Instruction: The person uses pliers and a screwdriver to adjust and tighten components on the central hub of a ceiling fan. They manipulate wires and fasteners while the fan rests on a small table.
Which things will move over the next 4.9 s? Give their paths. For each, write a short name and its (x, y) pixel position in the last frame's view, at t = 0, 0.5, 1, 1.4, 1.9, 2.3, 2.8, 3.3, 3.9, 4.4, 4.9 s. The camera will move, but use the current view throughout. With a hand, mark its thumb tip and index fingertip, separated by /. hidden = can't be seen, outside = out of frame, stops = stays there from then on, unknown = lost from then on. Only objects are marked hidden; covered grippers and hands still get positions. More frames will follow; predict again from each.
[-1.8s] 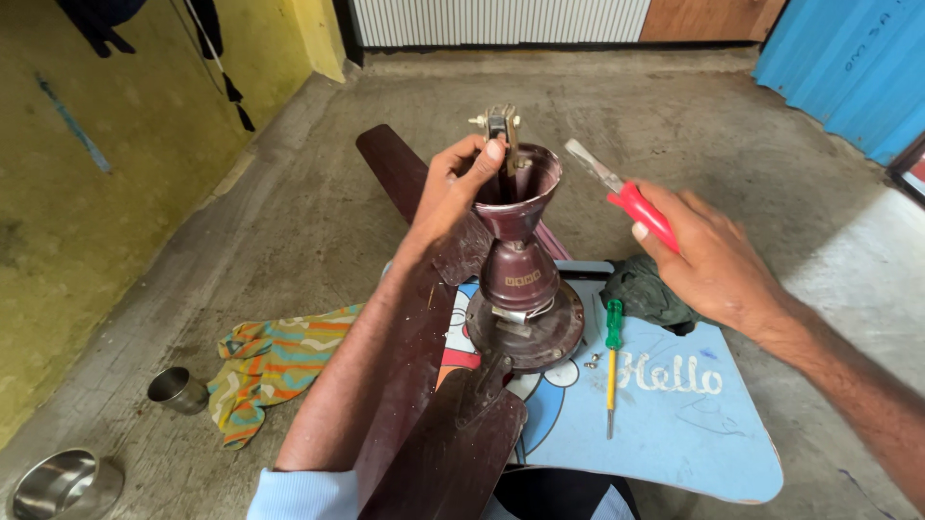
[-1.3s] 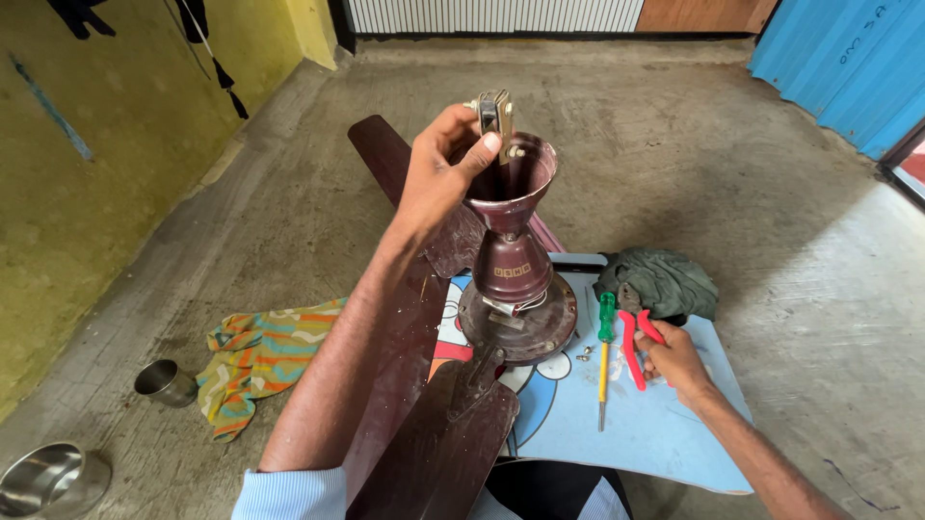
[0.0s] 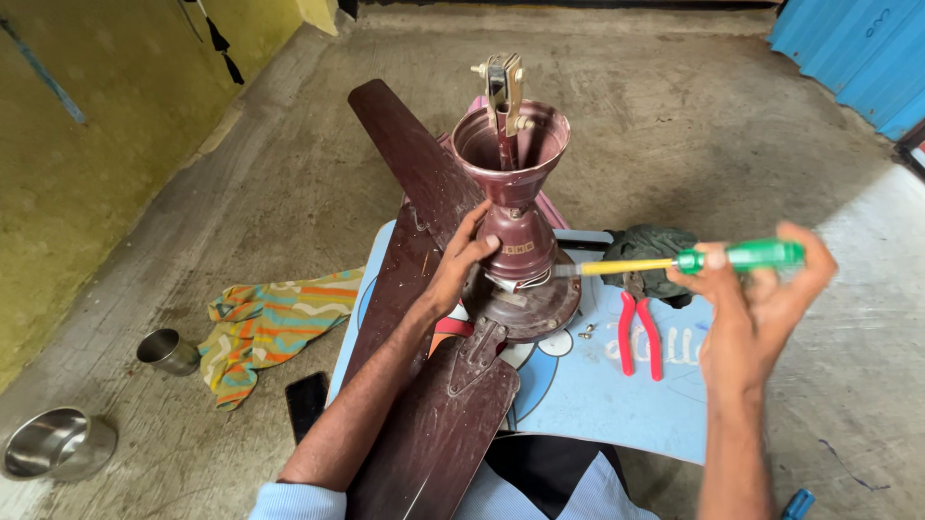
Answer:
green-handled yellow screwdriver: (676, 263) (596, 304) (669, 234) (668, 220) (660, 231) (660, 231) (662, 230) (661, 229) (663, 223) stops
left hand: (491, 242)/(488, 202) (499, 211)/(512, 198) (523, 218)/(520, 194) (527, 212)/(532, 205) (529, 215)/(535, 204) (529, 218)/(540, 206) (529, 218)/(537, 206) (528, 219)/(535, 204) (528, 215)/(532, 202) stops
right hand: (716, 260)/(775, 237) (605, 327)/(667, 346) (697, 231)/(770, 228) (712, 214)/(769, 209) (697, 229)/(751, 220) (699, 230)/(753, 219) (699, 227)/(754, 218) (696, 225)/(748, 216) (700, 216)/(745, 213) (698, 211)/(743, 216) (802, 198)/(760, 238)

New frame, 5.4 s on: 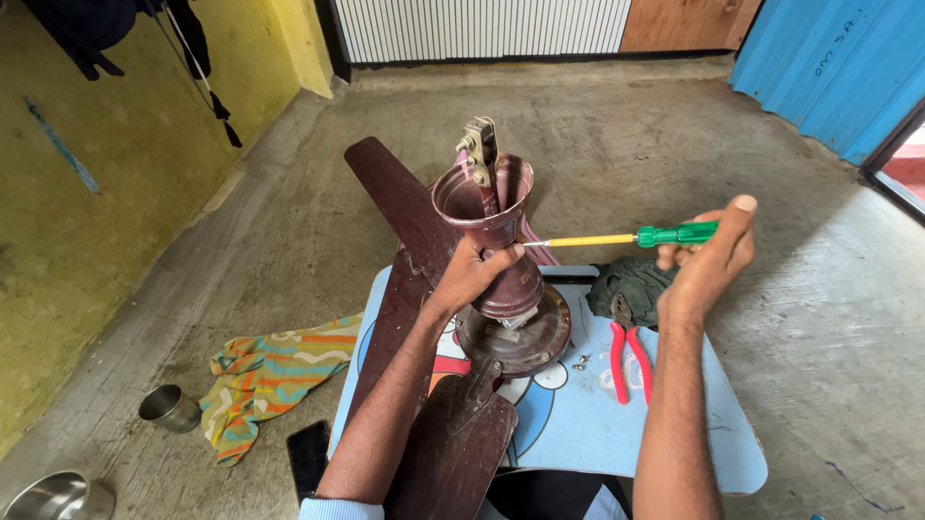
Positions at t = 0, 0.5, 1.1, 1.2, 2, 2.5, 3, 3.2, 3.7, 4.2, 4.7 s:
green-handled yellow screwdriver: (633, 238) (631, 239) (630, 240) (631, 239) (625, 259) (625, 263) (622, 270) (623, 269) (624, 268) (622, 277) (622, 277)
maroon ceiling fan: (507, 289) (507, 290) (508, 290) (508, 291) (509, 303) stops
left hand: (517, 251)/(517, 241) (517, 253)/(518, 244) (524, 266)/(517, 243) (524, 265)/(518, 246) (504, 273)/(518, 262) (510, 281)/(512, 270) (515, 279)/(520, 268) (514, 281)/(517, 270) (515, 283)/(519, 271) (520, 284)/(521, 272) (513, 280)/(513, 263)
right hand: (747, 206)/(705, 225) (716, 212)/(703, 216) (703, 215)/(699, 232) (697, 213)/(700, 232) (685, 252)/(692, 234) (674, 252)/(687, 244) (665, 255)/(670, 243) (668, 259)/(672, 247) (670, 256)/(675, 249) (682, 269)/(695, 262) (690, 268)/(691, 265)

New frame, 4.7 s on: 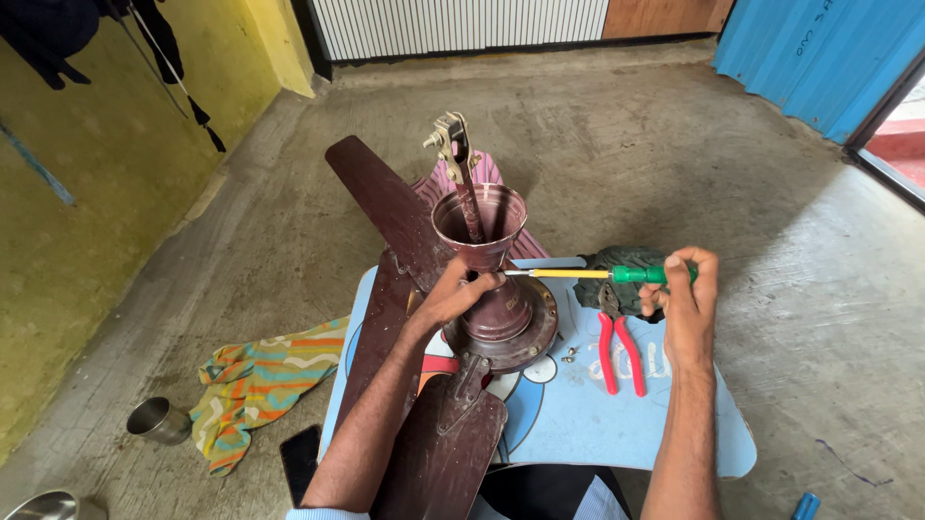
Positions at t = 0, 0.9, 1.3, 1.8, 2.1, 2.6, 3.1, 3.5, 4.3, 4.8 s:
green-handled yellow screwdriver: (607, 273) (608, 286) stops
right hand: (674, 261)/(674, 258) (665, 282)/(670, 274) (656, 278)/(671, 266) (655, 271)/(658, 274) (656, 281)/(674, 260) (651, 282)/(670, 269) (650, 277)/(664, 279) (652, 275)/(668, 279) (649, 284)/(668, 275) (654, 284)/(678, 264)

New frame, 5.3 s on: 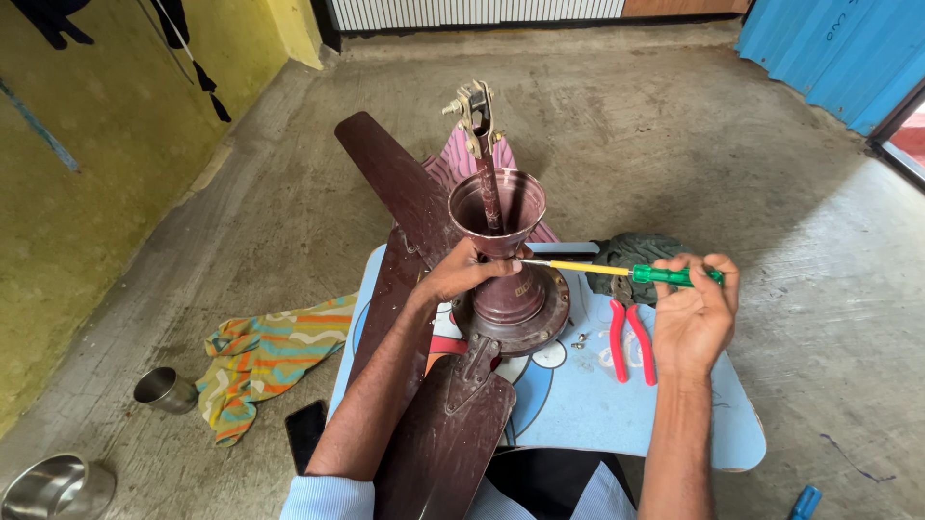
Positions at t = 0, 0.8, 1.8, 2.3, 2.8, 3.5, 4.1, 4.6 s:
right hand: (702, 265)/(709, 260) (702, 276)/(700, 257) (679, 269)/(699, 259) (667, 268)/(677, 279) (664, 270)/(690, 260) (674, 275)/(691, 273) (671, 266)/(678, 271) (688, 264)/(697, 276)

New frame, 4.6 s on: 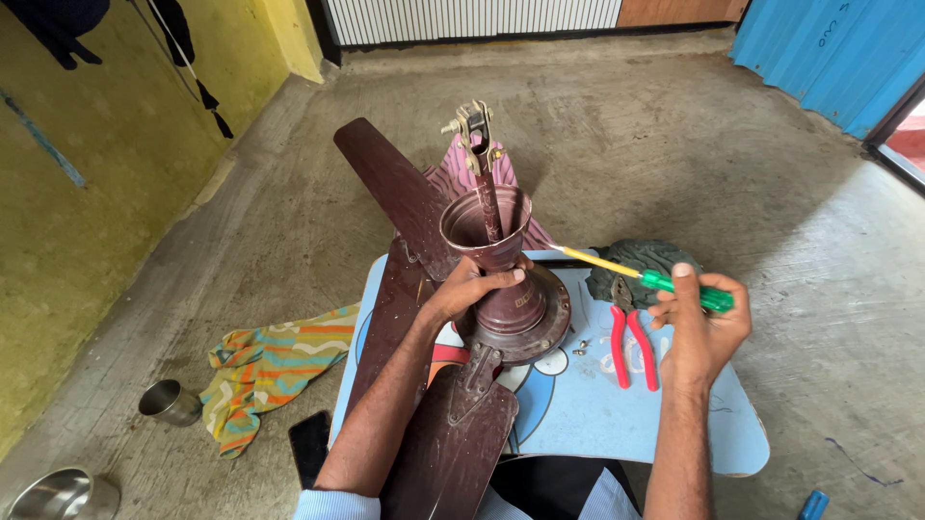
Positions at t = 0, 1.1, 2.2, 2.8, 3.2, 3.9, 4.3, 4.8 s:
green-handled yellow screwdriver: (640, 276) (565, 261) (628, 287) (598, 285) (607, 290) (547, 286) (538, 289) (545, 256)
left hand: (520, 278)/(526, 266) (516, 289)/(519, 265) (501, 267)/(488, 198) (457, 220)/(445, 167) (292, 87)/(316, 99) (473, 264)/(487, 256) (496, 278)/(494, 257) (502, 279)/(485, 255)
right hand: (685, 270)/(695, 281) (538, 276)/(544, 288) (608, 294)/(612, 294) (581, 288)/(594, 287) (574, 287)/(575, 290) (511, 289)/(519, 273) (508, 289)/(516, 268) (503, 272)/(539, 208)

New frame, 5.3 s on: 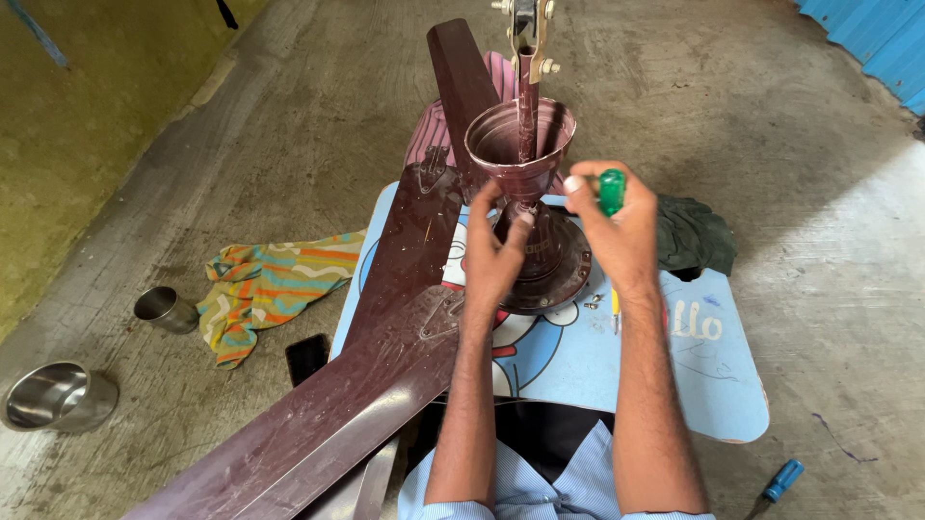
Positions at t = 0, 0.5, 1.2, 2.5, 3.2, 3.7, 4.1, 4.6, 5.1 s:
green-handled yellow screwdriver: (613, 224) (685, 281) (670, 322) (531, 230) (503, 221) (500, 224) (484, 229) (490, 220) (494, 224)
maroon ceiling fan: (530, 248) (530, 240) (526, 242) (512, 247) stops
left hand: (521, 216)/(496, 180) (529, 40)/(518, 0) (517, 46)/(550, 61) (484, 286)/(469, 261) (487, 291)/(474, 242) stops
right hand: (573, 179)/(579, 175) (711, 202)/(719, 217) (656, 285)/(666, 272) (535, 224)/(578, 164) (500, 223)/(533, 165) (497, 218)/(528, 166) (476, 226)/(496, 168) (483, 220)/(503, 158) (488, 220)/(511, 159)

